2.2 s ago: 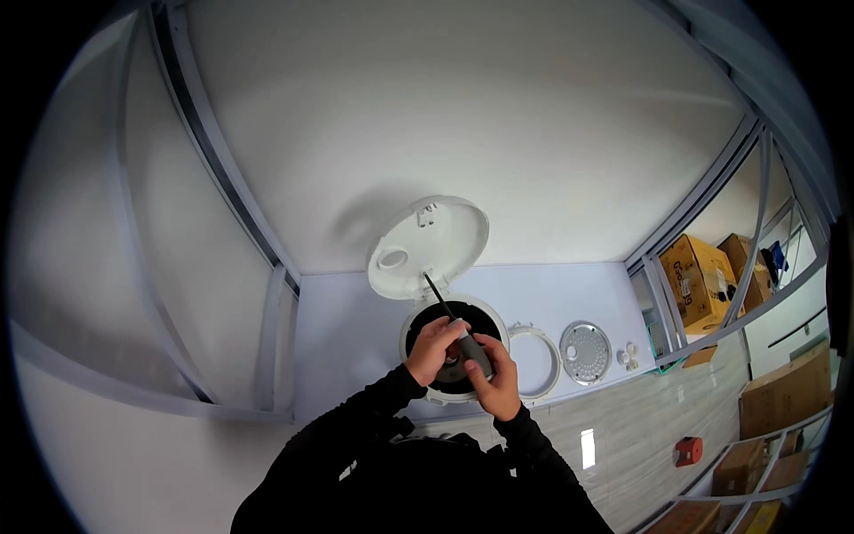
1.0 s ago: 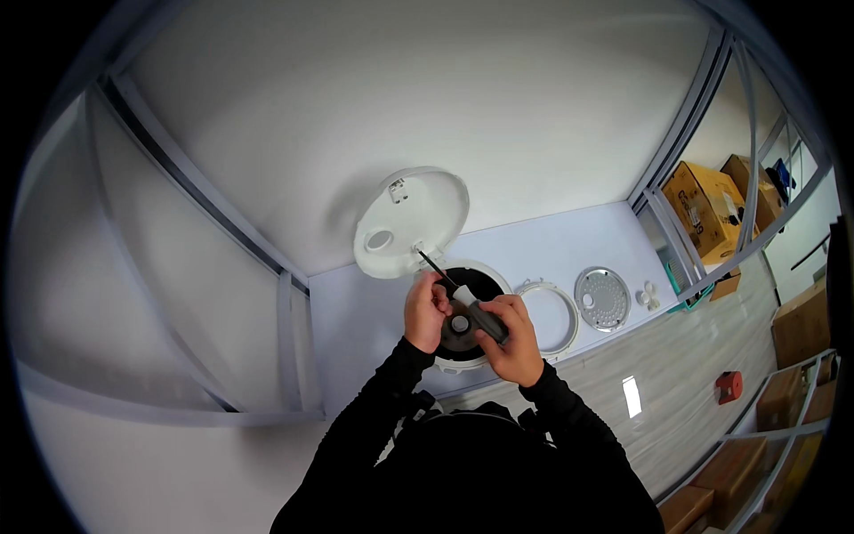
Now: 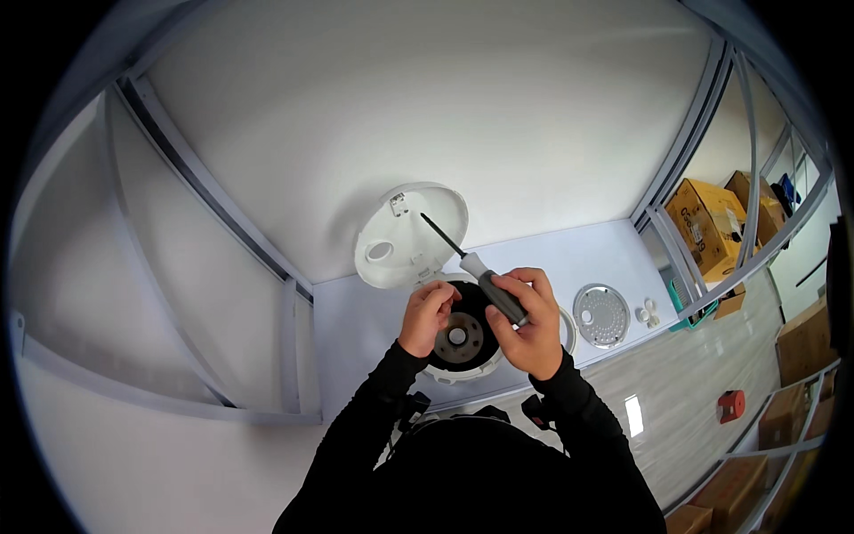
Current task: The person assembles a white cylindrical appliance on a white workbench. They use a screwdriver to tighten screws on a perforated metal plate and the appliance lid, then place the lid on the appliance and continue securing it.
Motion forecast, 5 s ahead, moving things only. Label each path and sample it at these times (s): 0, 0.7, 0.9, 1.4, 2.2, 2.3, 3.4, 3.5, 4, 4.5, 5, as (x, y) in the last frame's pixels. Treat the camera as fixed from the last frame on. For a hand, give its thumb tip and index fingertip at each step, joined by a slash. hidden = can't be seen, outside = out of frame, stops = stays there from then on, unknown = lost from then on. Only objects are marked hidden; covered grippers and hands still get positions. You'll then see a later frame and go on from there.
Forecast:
grey-handled screwdriver: (474, 266) (457, 259) (455, 257) (452, 255) (447, 254) (446, 254) (443, 258) (445, 256) (443, 257) (449, 256) (454, 258)
left hand: (445, 287)/(454, 298) (438, 258)/(452, 260) (439, 255)/(452, 258) (435, 251)/(445, 272) (433, 245)/(438, 272) (430, 248)/(440, 269) (437, 249)/(456, 253) (436, 248)/(456, 252) (437, 250)/(449, 267) (435, 246)/(458, 253) (438, 247)/(465, 250)
right hand: (495, 309)/(496, 280) (476, 303)/(479, 270) (474, 302)/(477, 267) (470, 297)/(477, 264) (463, 300)/(467, 265) (462, 302)/(459, 266) (449, 303)/(464, 268) (452, 312)/(465, 276) (457, 307)/(462, 270) (461, 302)/(474, 271) (480, 301)/(469, 285)

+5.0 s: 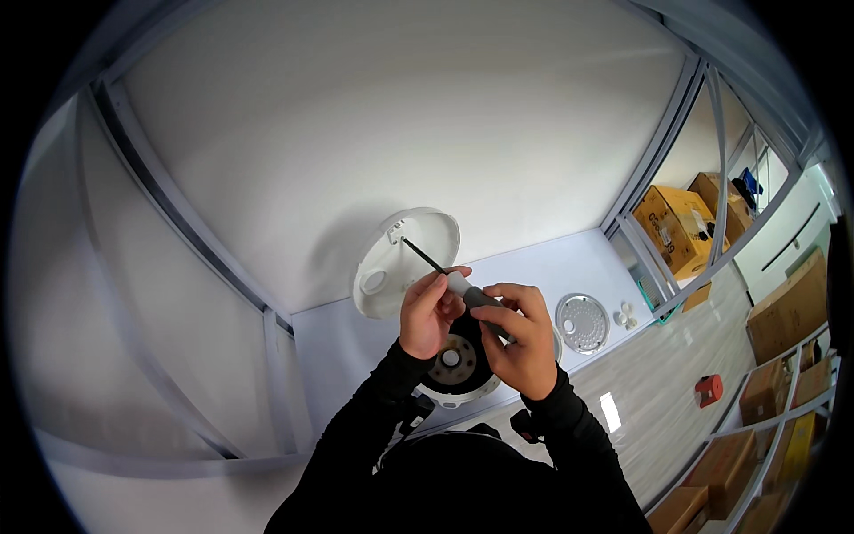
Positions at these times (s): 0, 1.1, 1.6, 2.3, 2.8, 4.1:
grey-handled screwdriver: (456, 283) (524, 323) (493, 306) (454, 287) (450, 287) (444, 283)
left hand: (437, 272)/(463, 274) (424, 284)/(435, 287) (434, 308)/(446, 309) (445, 290)/(450, 292) (443, 291)/(445, 294) (426, 275)/(448, 276)
right hand: (487, 324)/(479, 310) (550, 352)/(565, 327) (517, 344)/(533, 321) (472, 330)/(492, 307) (468, 327)/(489, 306) (480, 332)/(482, 295)

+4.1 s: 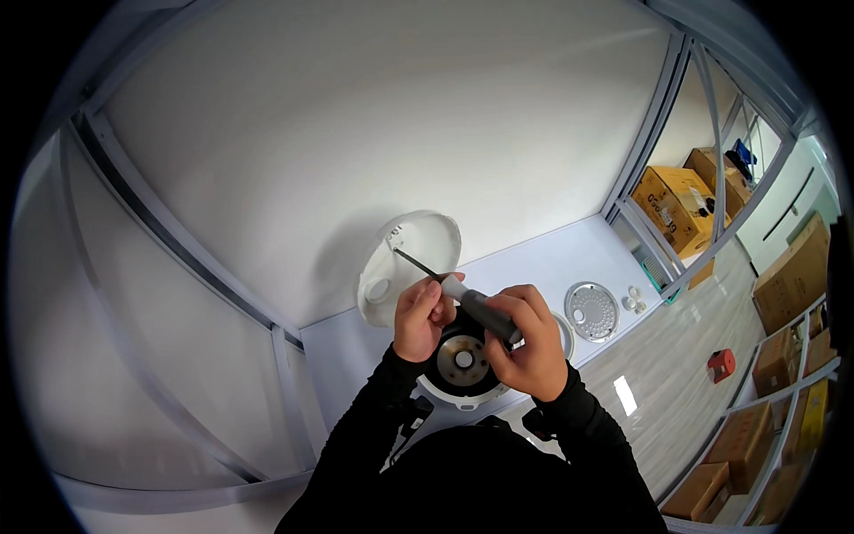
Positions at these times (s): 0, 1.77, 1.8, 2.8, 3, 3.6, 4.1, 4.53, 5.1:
grey-handled screwdriver: (452, 287) (457, 290) (456, 291) (478, 327) (486, 339) (589, 311) (641, 285) (631, 286) (633, 282)
left hand: (433, 280)/(455, 279) (439, 284)/(461, 279) (439, 285)/(461, 279) (399, 284)/(421, 282) (407, 293)/(423, 299) (504, 336)/(514, 338) (532, 340)/(529, 341) (519, 348)/(521, 344) (522, 342)/(527, 337)
right hand: (493, 334)/(492, 296) (480, 331)/(493, 299) (480, 331)/(493, 299) (503, 362)/(513, 344) (511, 372)/(522, 356) (605, 340)/(618, 325) (653, 308)/(661, 295) (646, 307)/(651, 293) (649, 300)/(652, 287)

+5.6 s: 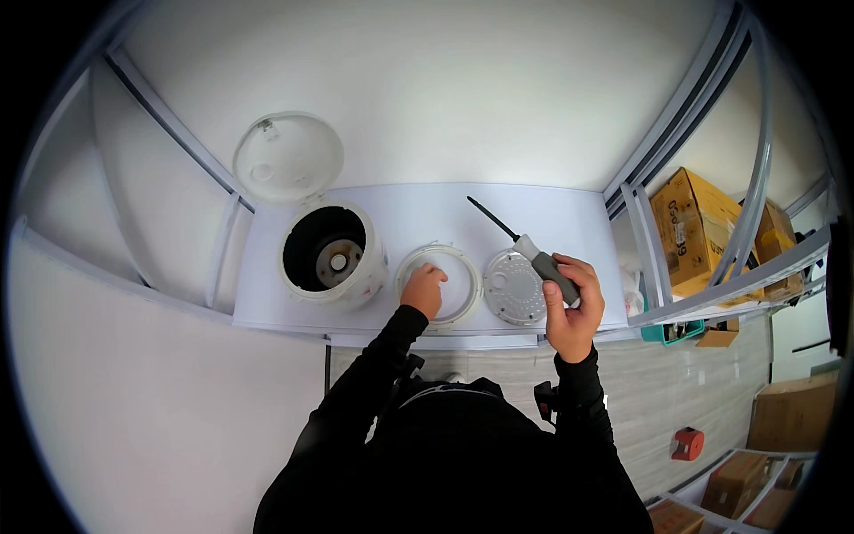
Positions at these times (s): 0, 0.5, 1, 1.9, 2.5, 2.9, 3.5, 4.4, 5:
grey-handled screwdriver: (526, 247) (445, 262) (375, 253) (378, 227) (401, 220) (383, 235) (380, 244) (383, 241) (383, 235)
white curved lid handle: hidden hidden hidden hidden (322, 206) (325, 231) stops
left hand: (437, 288)/(443, 282) (405, 264)/(406, 249) (308, 242)/(310, 227) (286, 194)/(277, 171) (296, 238)/(287, 215) (306, 279)/(293, 245) (322, 297)/(313, 262) (347, 266)/(327, 258) (337, 255)/(321, 255)
right hand: (545, 281)/(560, 268) (480, 279)/(477, 266) (371, 273)/(380, 260) (364, 241)/(378, 239) (377, 238)/(385, 235) (369, 255)/(379, 253) (369, 264)/(384, 261) (358, 272)/(380, 260) (353, 270)/(376, 258)

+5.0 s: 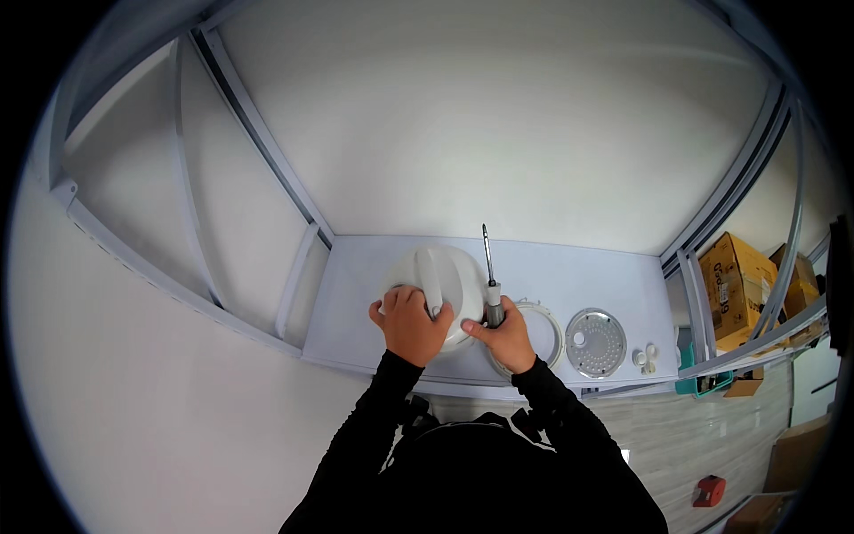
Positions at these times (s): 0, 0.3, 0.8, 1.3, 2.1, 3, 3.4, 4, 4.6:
grey-handled screwdriver: (492, 292) (493, 294) (491, 296) (492, 298) (491, 298) (494, 307) (474, 334) (456, 332) (459, 337)
white curved lid handle: (428, 279) (428, 279) (426, 275) (429, 281) (407, 265) (391, 314) (350, 326) (381, 322) (399, 315)
left hand: (443, 307)/(424, 305) (442, 309)/(423, 310) (438, 292)/(413, 274) (438, 278)/(417, 252) (420, 256)/(387, 225) (402, 306)/(366, 275) (365, 328)/(339, 304) (386, 329)/(377, 314) (402, 322)/(395, 305)
right hand: (462, 324)/(481, 313) (461, 324)/(482, 314) (461, 325)/(479, 312) (461, 328)/(477, 311) (462, 325)/(476, 312) (479, 323)/(492, 323) (455, 350)/(467, 347) (434, 343)/(448, 348) (435, 345)/(447, 345)

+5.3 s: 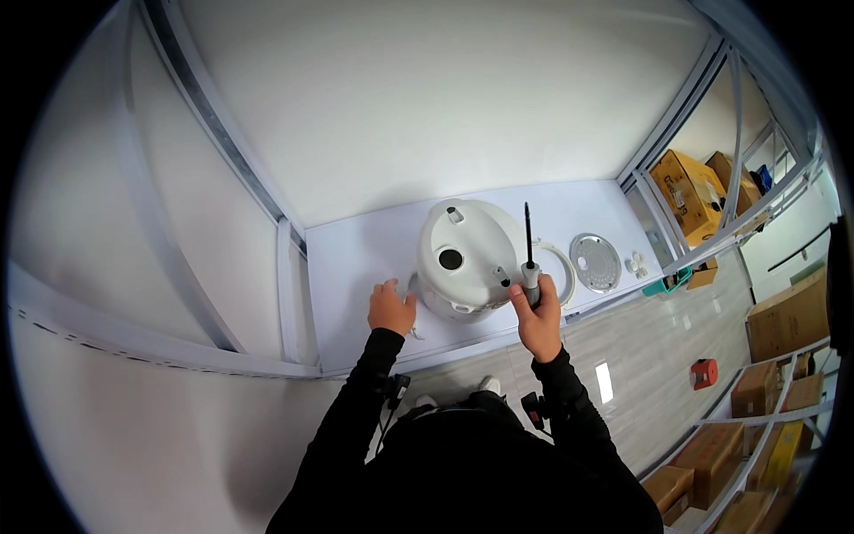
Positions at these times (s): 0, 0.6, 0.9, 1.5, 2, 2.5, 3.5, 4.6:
grey-handled screwdriver: (530, 275) (531, 245) (519, 214) (511, 244) (492, 210) (511, 243) (512, 303) (510, 351)
left hand: (411, 295)/(395, 285) (415, 249)/(407, 233) (419, 275)/(404, 269) (410, 278)/(385, 259) (453, 299)/(410, 291) (474, 306)/(433, 308) (441, 291)/(405, 269) (500, 325)/(489, 304)
right hand: (513, 287)/(522, 284) (521, 262)/(527, 258) (513, 230)/(512, 229) (516, 264)/(517, 246) (492, 229)/(485, 216) (511, 260)/(509, 242) (506, 318)/(508, 284) (518, 381)/(522, 354)

